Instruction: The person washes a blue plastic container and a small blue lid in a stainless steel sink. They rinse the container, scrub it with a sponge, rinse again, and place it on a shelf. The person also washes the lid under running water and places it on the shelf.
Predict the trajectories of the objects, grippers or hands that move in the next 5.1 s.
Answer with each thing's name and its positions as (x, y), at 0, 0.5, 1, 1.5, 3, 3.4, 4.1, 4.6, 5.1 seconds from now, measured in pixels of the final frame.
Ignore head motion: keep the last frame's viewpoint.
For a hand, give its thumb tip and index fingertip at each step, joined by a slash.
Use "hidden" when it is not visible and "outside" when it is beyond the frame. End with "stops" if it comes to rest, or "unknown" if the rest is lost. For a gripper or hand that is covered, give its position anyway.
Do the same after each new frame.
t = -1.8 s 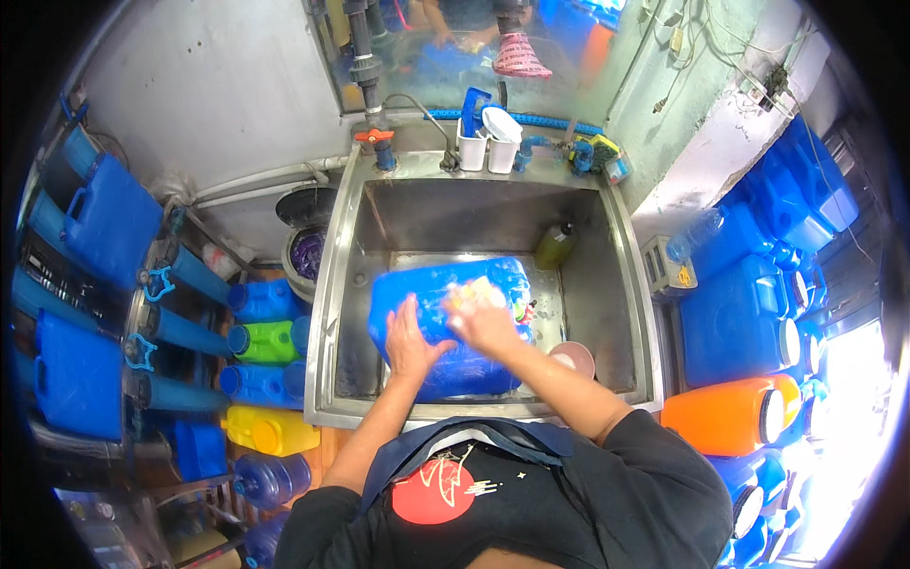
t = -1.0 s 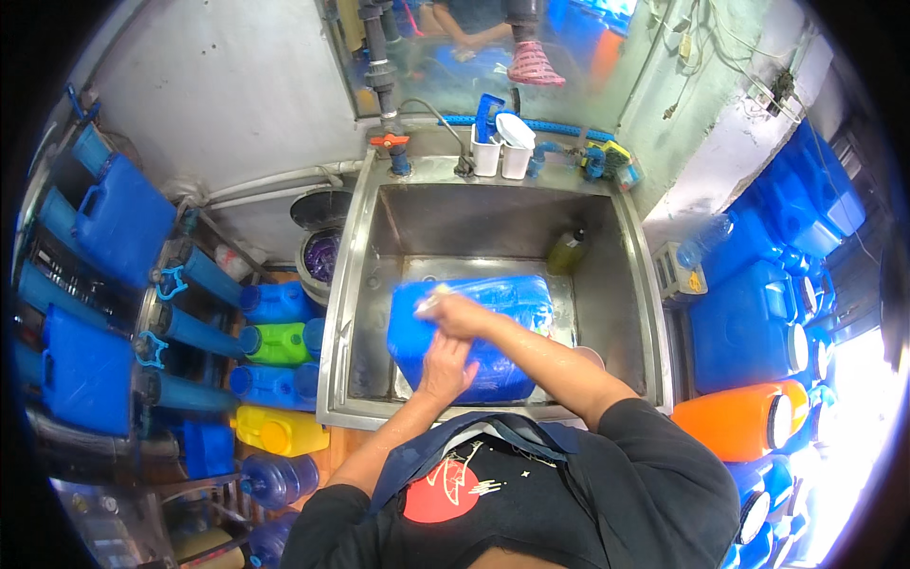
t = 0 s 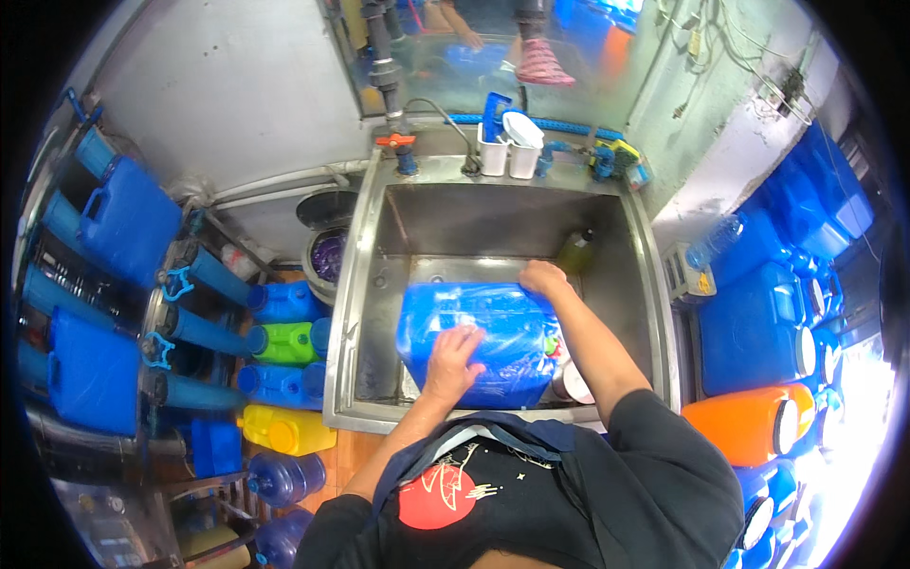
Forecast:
blue plastic water container: (479, 341) (482, 334) (462, 320) stops
yellow-green sponge: hidden hidden (535, 259) (536, 270) (536, 267) (517, 302) (584, 384) (576, 380) (576, 380)
white and blue scrub brush: (522, 129) (522, 129) (522, 129) (522, 129) (522, 129) (522, 129) (522, 129) (523, 131) (564, 207)
left hand: (481, 370)/(482, 332) (474, 357)/(475, 316) (471, 326)/(467, 269) (473, 331)/(473, 275) (472, 319)/(470, 264) (474, 319)/(473, 266) (473, 322)/(472, 269) (475, 332)/(476, 278) (475, 329)/(476, 277)
right hand: (516, 278)/(519, 279) (546, 279)/(538, 276) (528, 267)/(526, 251) (543, 285)/(529, 273) (534, 268)/(533, 267) (521, 320)/(515, 311) (579, 373)/(579, 368) (529, 159)/(533, 148) (562, 213)/(570, 202)

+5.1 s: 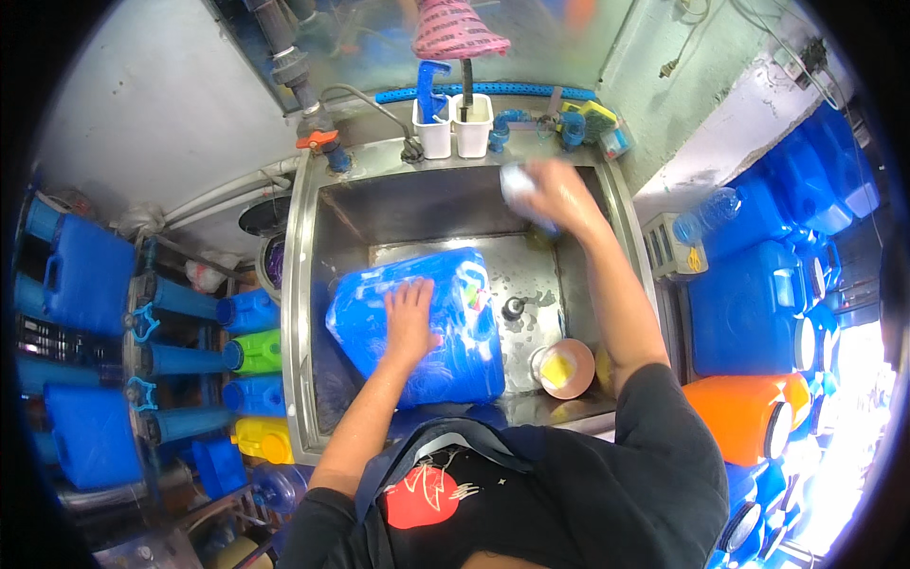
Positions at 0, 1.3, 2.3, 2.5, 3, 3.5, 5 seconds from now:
white and blue scrub brush: (523, 195) (478, 273) (463, 271) (504, 322) (516, 292) (524, 342) (507, 339)
left hand: (436, 337)/(429, 282) (439, 328)/(434, 272) (438, 332)/(434, 277) (441, 336)/(435, 278) (442, 343)/(436, 286) (466, 345)/(458, 292) (470, 344)/(457, 285)
right hand: (521, 201)/(532, 186) (482, 256)/(490, 266) (468, 261)/(480, 277) (493, 307)/(502, 312) (515, 271)/(519, 265) (495, 325)/(494, 319) (490, 297)/(483, 314)

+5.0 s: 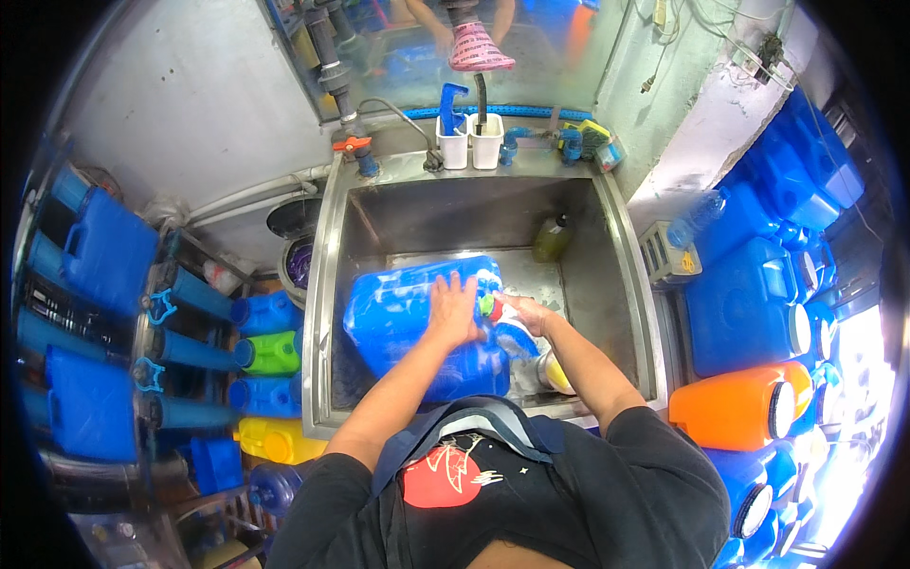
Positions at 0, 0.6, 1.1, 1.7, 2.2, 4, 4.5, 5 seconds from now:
white and blue scrub brush: (515, 331) (528, 299) (510, 303) (511, 343) (525, 309) (500, 278) (501, 302) (521, 308)
right hand: (500, 291)/(493, 309) (506, 279)/(514, 277) (508, 272)/(513, 282) (503, 298)/(494, 314) (510, 292)/(511, 279) (487, 243)/(503, 257) (494, 309)/(505, 316) (526, 279)/(529, 296)

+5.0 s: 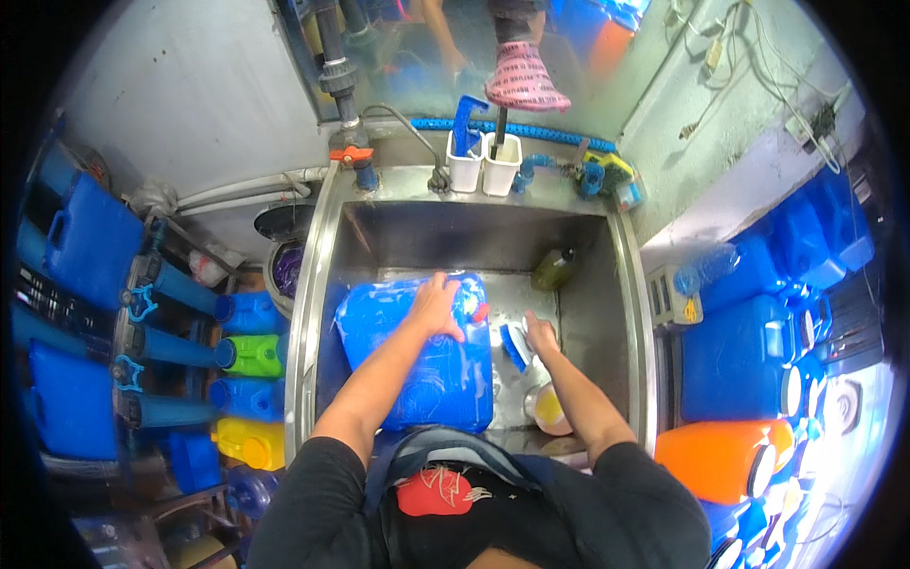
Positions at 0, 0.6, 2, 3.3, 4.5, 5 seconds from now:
blue plastic water container: (419, 350) (425, 344) (429, 346) (478, 290) (434, 338) (440, 355)
white and blue scrub brush: (516, 344) (551, 364) (530, 366) stops
round blue screw lid: hidden (465, 419) (468, 420) (491, 225) (474, 269) (480, 276)
left hand: (460, 339)/(458, 280) (403, 217)/(387, 185) (436, 431)/(429, 424) (500, 278)/(495, 281) (450, 329)/(430, 313) (469, 337)/(443, 327)
right hand: (524, 312)/(525, 328) (554, 370)/(559, 365) (512, 203)/(487, 214) (457, 274)/(458, 287) (449, 315)/(451, 274) (442, 305)/(446, 286)

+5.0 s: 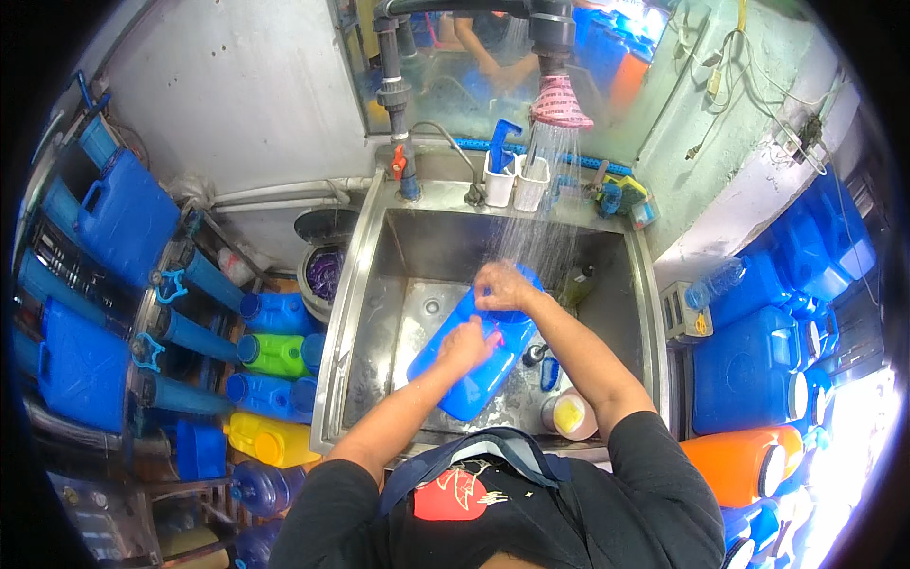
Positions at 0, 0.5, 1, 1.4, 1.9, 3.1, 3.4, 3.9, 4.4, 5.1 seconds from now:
blue plastic water container: (473, 344) (476, 347) (480, 352) (479, 356) (483, 363) (495, 357) (495, 357) (495, 357) (495, 357) (478, 384)
round blue screw lid: (508, 286) (510, 285) (513, 288) (506, 257) (485, 267) (531, 246) (507, 261) (500, 269) (518, 263) (536, 264)
translucent white inner cap: hidden hidden hidden (532, 307) (532, 307) (532, 307) (532, 307) (532, 307) (532, 307) (524, 355)
left hand: (497, 336)/(473, 328) (497, 330)/(472, 321) (497, 336)/(475, 326) (499, 341)/(475, 333) (491, 327)/(471, 321) (520, 211)/(517, 200) (475, 200)/(499, 197) (472, 243)/(491, 246) (493, 231)/(506, 237) (506, 238)/(518, 240)
right hand: (474, 307)/(477, 290) (459, 273)/(480, 271) (491, 316)/(488, 269) (499, 231)/(491, 221) (535, 244)/(488, 234) (554, 216)/(531, 214) (508, 232)/(498, 238) (508, 263)/(517, 256) (546, 270)/(547, 264) (503, 375)/(503, 373)

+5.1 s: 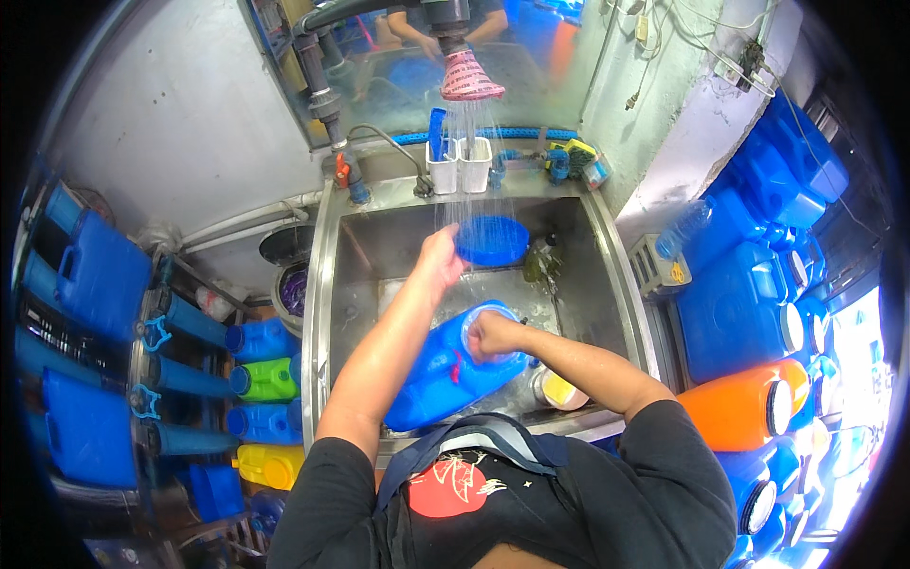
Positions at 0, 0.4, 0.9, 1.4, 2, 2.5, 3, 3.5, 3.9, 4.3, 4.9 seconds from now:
blue plastic water container: (452, 370) (453, 366) (453, 366) (453, 366) (453, 366) (453, 366) (453, 366) (453, 366) (453, 366) (448, 359) (427, 287)
round blue screw lid: (492, 242) (440, 248) (448, 264) (448, 269) (457, 267) (449, 270) (467, 272) (456, 250) (455, 246) (448, 239) (520, 193)
translucent white inner cap: (485, 331) (488, 310) (442, 253) (438, 252) (450, 238) (449, 254) (440, 214) (447, 217) (454, 221) (460, 223) (512, 181)
left hand: (456, 222)/(469, 222) (436, 251)/(449, 249) (420, 234)/(432, 247) (417, 237)/(439, 242) (420, 235)/(447, 238) (417, 237)/(431, 245) (451, 266)/(445, 254) (502, 248)/(473, 220) (428, 250)/(425, 252) (456, 386)/(434, 371) (432, 271)/(438, 274)
right hand: (480, 357)/(479, 356) (482, 294)/(478, 292) (452, 279)/(458, 268) (445, 268)/(450, 263) (473, 255)/(468, 247) (456, 282)/(461, 269) (451, 222)/(433, 191) (496, 222)/(462, 221) (468, 231)/(455, 222) (439, 277)/(455, 218) (512, 214)/(522, 176)

